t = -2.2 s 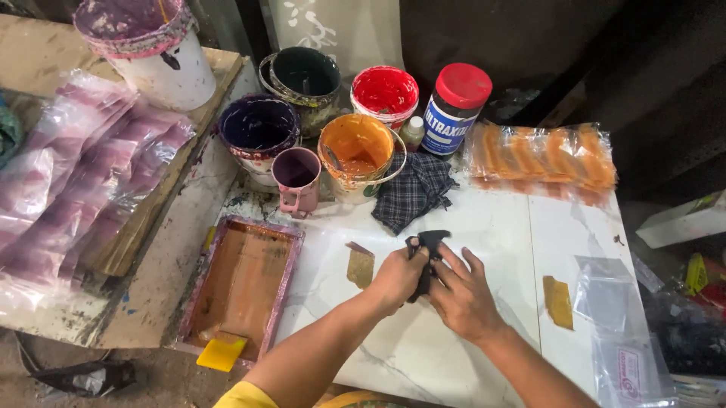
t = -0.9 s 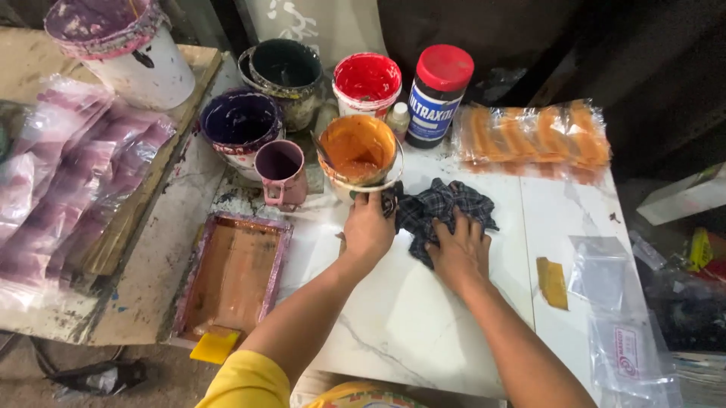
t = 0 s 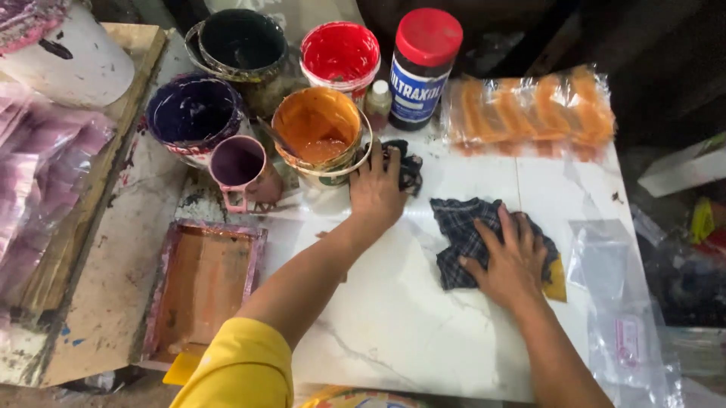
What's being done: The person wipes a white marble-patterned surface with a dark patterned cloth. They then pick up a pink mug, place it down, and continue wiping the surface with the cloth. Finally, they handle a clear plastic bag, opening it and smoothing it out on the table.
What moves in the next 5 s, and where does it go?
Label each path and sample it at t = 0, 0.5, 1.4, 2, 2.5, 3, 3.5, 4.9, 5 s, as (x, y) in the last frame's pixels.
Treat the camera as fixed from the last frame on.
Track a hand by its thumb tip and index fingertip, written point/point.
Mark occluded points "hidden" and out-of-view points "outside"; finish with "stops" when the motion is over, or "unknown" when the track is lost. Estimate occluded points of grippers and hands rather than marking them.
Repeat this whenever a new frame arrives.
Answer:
black floral cloth: (400, 168) (385, 173) stops
dark plaid cloth: (490, 241) (413, 237) (490, 236) (500, 213) (512, 327) (362, 312) (353, 292) (528, 330) (521, 343)
left hand: (404, 192)/(394, 150) (341, 309)/(333, 283) (320, 334)/(300, 303) (329, 333)/(312, 299) (336, 340)/(315, 296) (324, 346)/(305, 293) (320, 350)/(297, 298) (326, 343)/(307, 290) (325, 341)/(307, 290)
right hand: (464, 260)/(477, 224) (379, 250)/(399, 213) (456, 241)/(479, 211) (465, 212)/(494, 187) (478, 331)/(500, 301) (333, 345)/(335, 295) (333, 305)/(331, 278) (494, 337)/(525, 309) (487, 345)/(516, 317)

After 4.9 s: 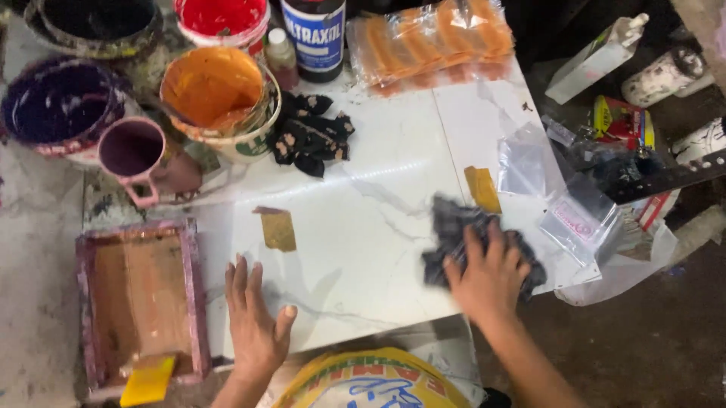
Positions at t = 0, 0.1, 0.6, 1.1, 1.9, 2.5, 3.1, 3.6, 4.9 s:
dark plaid cloth: (479, 249) (475, 262) (457, 236) (457, 236) (456, 240) (409, 239) (408, 238) (406, 239) (393, 291)
stack of clear plastic bags: (522, 167) (522, 167) (522, 167) (522, 167) (522, 167) (522, 167) (538, 173) (519, 186) (519, 186)
plastic bag pack with pink label: (576, 220) (576, 220) (576, 220) (563, 223) (542, 229) (526, 221) (542, 232) stops
left hand: (291, 314)/(259, 270) (289, 312)/(259, 270) (287, 313)/(253, 273) (325, 308)/(295, 267) (449, 281)/(471, 251) (395, 276)/(408, 251) (401, 277)/(409, 239) (404, 288)/(399, 243) (351, 293)/(328, 240)
right hand: (450, 263)/(471, 231) (446, 272)/(465, 240) (502, 244)/(530, 216) (543, 237)/(559, 219) (528, 244)/(526, 244) (518, 191)/(516, 192) (552, 198)/(556, 192) (407, 276)/(422, 228) (381, 310)/(377, 278)

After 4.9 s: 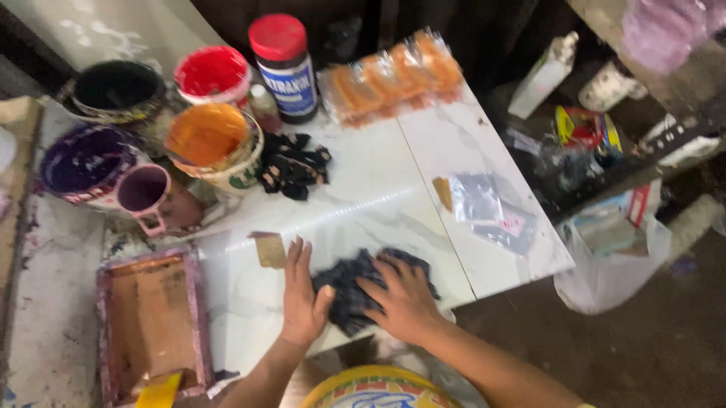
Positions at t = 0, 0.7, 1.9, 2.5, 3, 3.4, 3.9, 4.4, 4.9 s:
black floral cloth: (293, 165) (293, 165) (293, 165) (310, 182) (237, 208) (236, 240) (295, 170) (291, 149) (292, 160)
dark plaid cloth: (372, 289) (371, 255) (380, 170) (381, 168) (340, 295) (306, 147) (320, 187) stops
stack of clear plastic bags: (475, 197) (475, 197) (475, 197) (475, 197) (475, 197) (475, 197) (475, 197) (479, 186) (485, 184)
left hand: (330, 290)/(307, 246) (319, 218)/(312, 202) (320, 237)/(298, 206) (309, 202)/(298, 190) (229, 222)/(215, 206) (222, 258)/(218, 250) (293, 185)/(279, 171) (322, 173)/(305, 147) (367, 240)/(355, 215)
right hand: (365, 311)/(359, 281) (360, 275)/(354, 247) (382, 168)/(389, 163) (361, 185)/(367, 161) (344, 319)/(333, 294) (310, 131)/(323, 123) (297, 202)/(298, 170) (471, 214)/(479, 184) (502, 181)/(500, 184)

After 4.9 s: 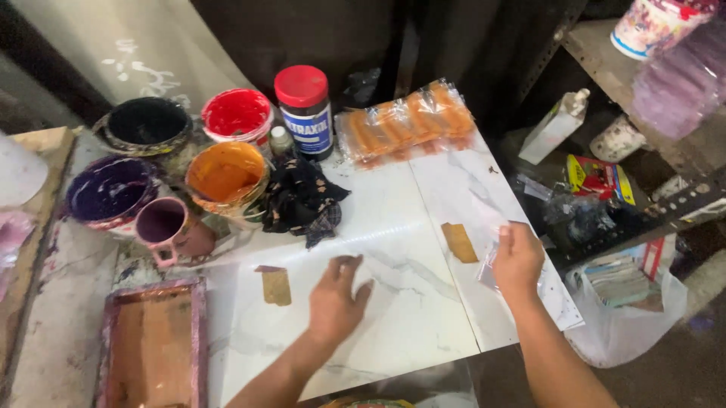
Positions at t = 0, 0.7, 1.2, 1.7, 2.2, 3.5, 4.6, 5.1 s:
stack of clear plastic bags: (490, 232) (349, 321) (323, 335) (337, 331) (330, 331) (328, 338) (354, 341) (363, 314)
left hand: (370, 282)/(359, 256) (342, 320)/(338, 319) (331, 324)/(332, 316) (341, 331)/(338, 317) (337, 333)/(347, 326) (343, 328)/(343, 345) (347, 310)/(335, 324) (369, 341)/(356, 298)
right hand: (507, 231)/(505, 232) (362, 345)/(360, 309) (351, 366)/(340, 329) (367, 330)/(363, 321) (360, 339)/(364, 323) (353, 347)/(350, 349) (389, 360)/(404, 369) (414, 339)/(404, 327)

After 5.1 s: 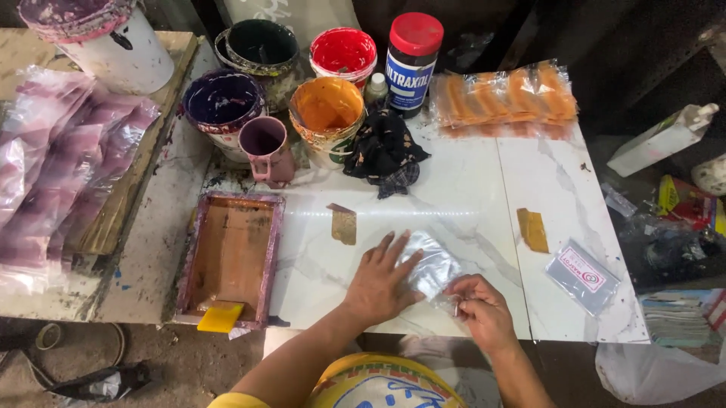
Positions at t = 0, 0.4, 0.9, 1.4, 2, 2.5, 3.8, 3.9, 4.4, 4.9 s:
stack of clear plastic bags: (429, 266) (430, 284) (422, 279) (423, 282) (417, 298) (444, 271) (423, 269) (424, 275) (434, 272) (455, 267)
clear plastic wrapper: hidden hidden hidden hidden hidden hidden hidden hidden (416, 269) (377, 242)
left hand: (423, 295)/(420, 252) (424, 276)/(408, 262) (406, 256)/(397, 269) (408, 259)/(397, 272) (410, 261)/(402, 269) (418, 261)/(398, 230) (405, 256)/(411, 264) (406, 258)/(402, 275) (402, 255)/(395, 276) (339, 224)/(349, 235)
right hand: (463, 308)/(457, 293) (463, 297)/(463, 283) (467, 275)/(465, 266) (463, 276)/(465, 270) (454, 298)/(441, 286) (478, 285)/(478, 269) (451, 277)/(452, 275) (441, 283)/(438, 279) (459, 280)/(457, 274) (479, 279)/(478, 264)

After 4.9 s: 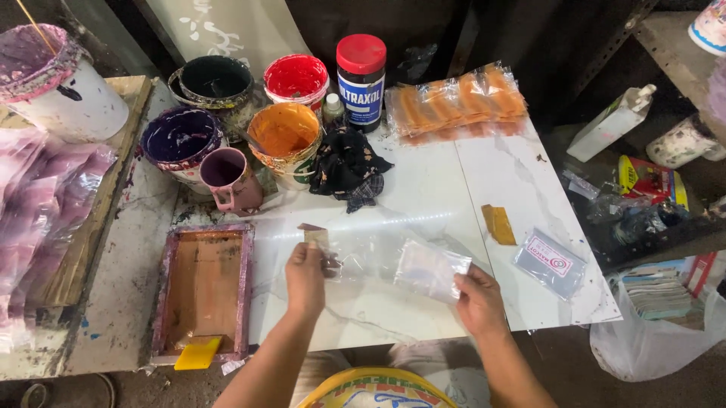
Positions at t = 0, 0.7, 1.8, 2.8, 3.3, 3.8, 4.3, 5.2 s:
stack of clear plastic bags: (432, 270) (423, 282) (419, 280) (420, 271) (415, 281) (417, 284) (422, 288) (398, 257)
clear plastic wrapper: (352, 256) (440, 247) (622, 128) hidden hidden hidden hidden hidden
left hand: (312, 243)/(322, 253) (393, 256)/(385, 241) (491, 196)/(495, 171) (409, 281)/(407, 271) (396, 278)/(388, 255) (397, 286)/(390, 256) (383, 279)/(408, 283) (378, 255)/(384, 247)
right hand: (456, 278)/(454, 264) (441, 279)/(442, 284) (441, 280)/(442, 282) (441, 280)/(441, 269) (448, 279)/(445, 259) (439, 282)/(446, 253) (447, 281)/(454, 261) (418, 279)/(412, 271)

